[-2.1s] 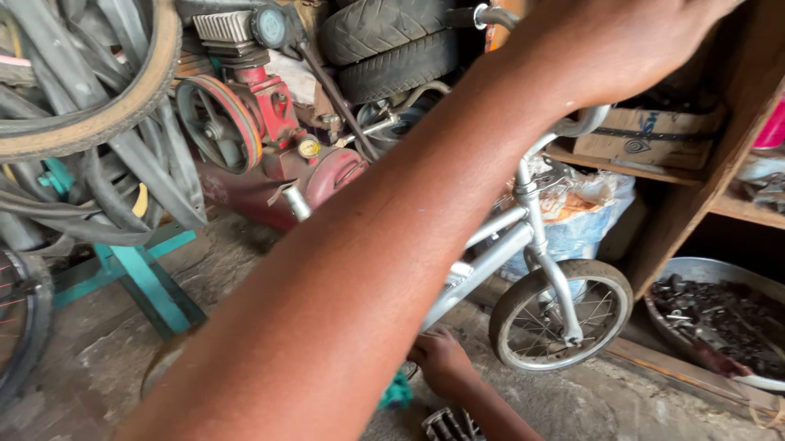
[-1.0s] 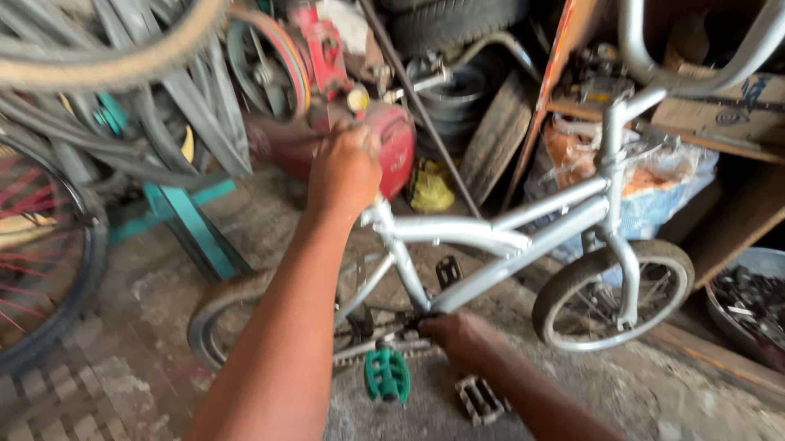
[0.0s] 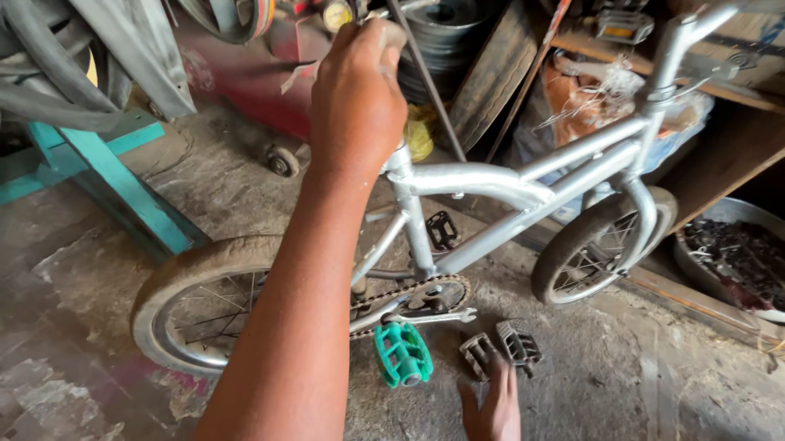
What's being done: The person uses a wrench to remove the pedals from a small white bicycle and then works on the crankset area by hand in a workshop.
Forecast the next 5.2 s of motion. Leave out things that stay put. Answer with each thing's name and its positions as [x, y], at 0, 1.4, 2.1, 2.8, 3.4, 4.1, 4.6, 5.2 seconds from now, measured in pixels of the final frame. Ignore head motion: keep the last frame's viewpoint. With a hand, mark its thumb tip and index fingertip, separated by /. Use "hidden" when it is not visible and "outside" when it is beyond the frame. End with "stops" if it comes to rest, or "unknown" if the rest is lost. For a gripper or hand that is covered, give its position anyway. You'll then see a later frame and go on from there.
steel wrench: [435, 317] [426, 320] [445, 324] hidden hidden [439, 325] [453, 318] [440, 311]
left hand: [390, 54]/[395, 43] [380, 56]/[369, 30] [370, 56]/[360, 36] [379, 69]/[366, 51] [377, 63]/[365, 42] [374, 63]/[360, 41] [377, 69]/[365, 45] [366, 68]/[353, 46]
right hand: [460, 367]/[482, 337] [460, 319]/[455, 315] [444, 306]/[442, 304] [430, 302]/[429, 301] [429, 311]/[426, 314] [436, 322]/[440, 277] [431, 310]/[413, 330] [414, 314]/[405, 328]

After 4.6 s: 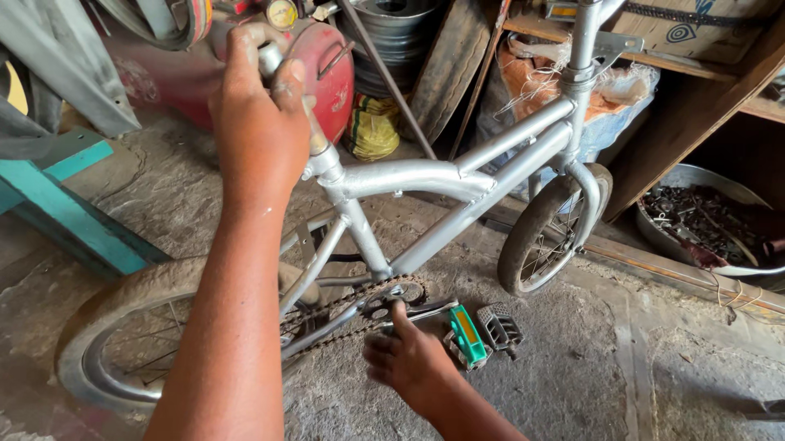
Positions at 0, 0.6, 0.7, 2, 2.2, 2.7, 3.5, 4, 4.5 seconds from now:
steel wrench: [423, 314] [410, 308] [413, 321] [446, 273] [451, 264] [443, 265] [428, 266] stops
left hand: [299, 66]/[279, 41] [285, 65]/[266, 42] [286, 67]/[269, 46] [305, 64]/[287, 43] [303, 66]/[280, 50] [302, 72]/[278, 52] [312, 64]/[292, 59] [317, 68]/[295, 68] [312, 62]/[290, 72]
right hand: [400, 309]/[385, 331] [383, 314]/[377, 330] [377, 325]/[373, 335] [426, 322]/[433, 301] [465, 264]/[470, 244] [506, 190]/[495, 184] [447, 244]/[448, 229] [329, 311]/[309, 300] [435, 225]/[431, 213]

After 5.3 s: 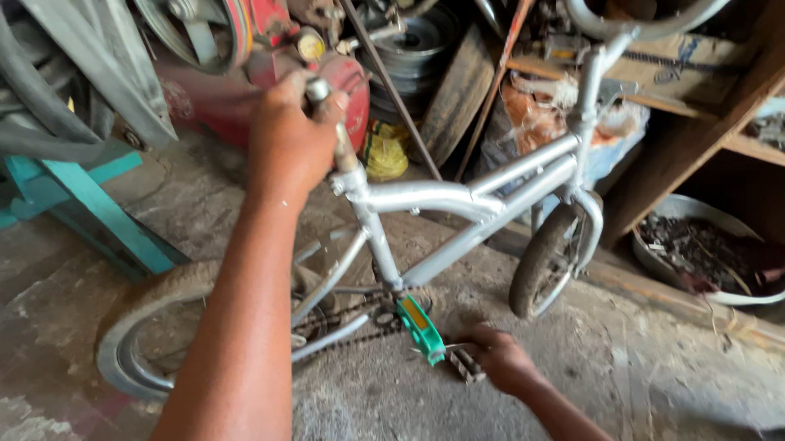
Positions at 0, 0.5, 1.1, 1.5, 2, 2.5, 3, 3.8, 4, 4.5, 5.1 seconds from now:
small white bicycle: [439, 214] [435, 210] [431, 204] [432, 207] [429, 207] [442, 218] [439, 212] [436, 203] [439, 203] [412, 215] [424, 222]
steel wrench: [456, 347] [405, 280] [410, 272] [421, 267] [434, 262] [456, 277] [430, 283] [419, 271] [418, 272] [428, 296] [443, 323]
green pedal: [420, 328] [420, 328] [420, 328] [420, 328] [420, 328] [420, 328] [420, 328] [411, 302] [409, 304] [415, 310] [423, 323]
left hand: [343, 94]/[326, 94] [343, 94]/[324, 97] [343, 97]/[326, 94] [338, 97]/[321, 94] [344, 93]/[327, 81] [345, 97]/[325, 93] [343, 93]/[323, 103] [440, 282]/[368, 278] [434, 294]/[401, 284] [438, 299]/[408, 282] [437, 311]/[405, 291]
right hand: [473, 342]/[456, 332] [411, 267]/[410, 267] [410, 251]/[415, 252] [348, 282]/[338, 283] [450, 247]/[444, 241] [468, 275]/[470, 272] [454, 283]/[461, 274] [427, 270]/[446, 264] [426, 265]/[444, 266] [439, 297]/[443, 305] [439, 296]/[440, 325]

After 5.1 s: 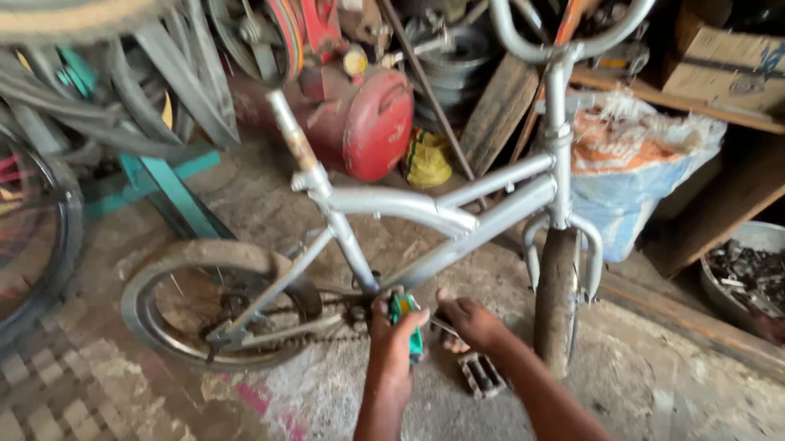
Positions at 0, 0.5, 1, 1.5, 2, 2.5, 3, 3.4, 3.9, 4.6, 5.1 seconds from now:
small white bicycle: [423, 227] [421, 221] [411, 218] [413, 224] [413, 226] [396, 227] [419, 230] [415, 227] [407, 236] [412, 221] [412, 215]
steel wrench: [446, 327] [442, 285] [406, 284] [411, 285] [409, 301] [393, 307] [369, 288] [370, 292] [362, 311] [342, 300] [356, 293]
green pedal: [407, 321] [385, 321] [377, 324] [374, 333] [374, 333] [356, 336] [334, 339] [336, 333] [326, 341] [310, 329] [318, 329]
left hand: [423, 312]/[401, 290] [374, 305]/[386, 292] [365, 312]/[386, 304] [364, 323]/[384, 311] [366, 322]/[386, 314] [348, 323]/[369, 313] [332, 323]/[349, 317] [330, 317]/[348, 316] [325, 324]/[337, 317] [311, 304]/[322, 311] [320, 308]/[327, 307]
right hand: [445, 300]/[444, 329] [452, 287]/[456, 280] [418, 286]/[422, 276] [415, 287]/[417, 283] [422, 273]/[425, 285] [397, 317]/[402, 311] [367, 282]/[378, 280] [380, 263]/[398, 288] [377, 315]/[390, 316] [355, 310]/[357, 271] [373, 289]/[377, 286]

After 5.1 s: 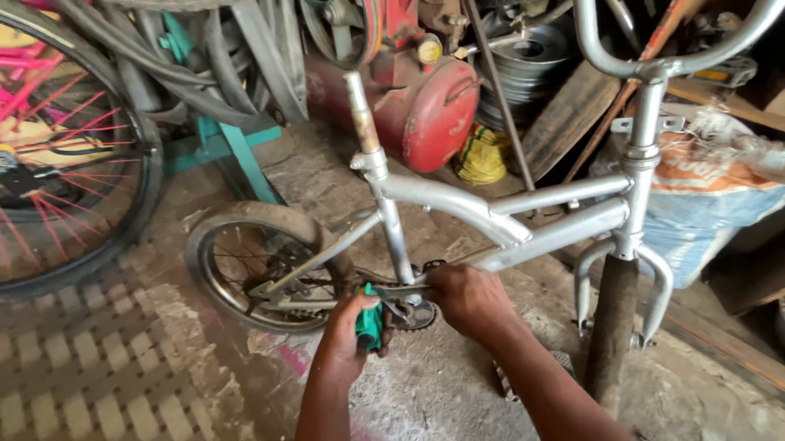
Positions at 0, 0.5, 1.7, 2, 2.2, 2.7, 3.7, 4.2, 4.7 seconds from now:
small white bicycle: [472, 220] [471, 222] [499, 249] [527, 240] [558, 242] [660, 273] [465, 253] [473, 253] [554, 205]
steel wrench: [407, 290] hidden outside outside hidden outside [739, 331] [679, 293] [690, 288]
green pedal: [368, 320] [393, 336] outside stops
left hand: [371, 300]/[376, 299] [365, 298]/[371, 302] [380, 288]/[361, 286] [385, 265]/[357, 257] [468, 178]/[436, 159] outside unknown
right hand: [425, 289]/[428, 287] [735, 74]/[751, 77] outside unknown

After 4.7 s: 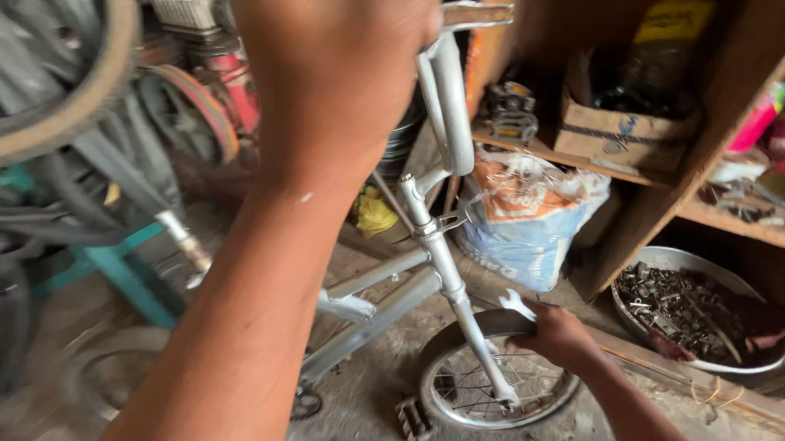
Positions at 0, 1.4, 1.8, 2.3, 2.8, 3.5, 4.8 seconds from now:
small white bicycle: [362, 312] hidden hidden outside outside outside outside
steel wrench: [525, 310] outside outside [233, 388] [386, 357] outside outside
right hand: [510, 346]/[520, 303] outside unknown

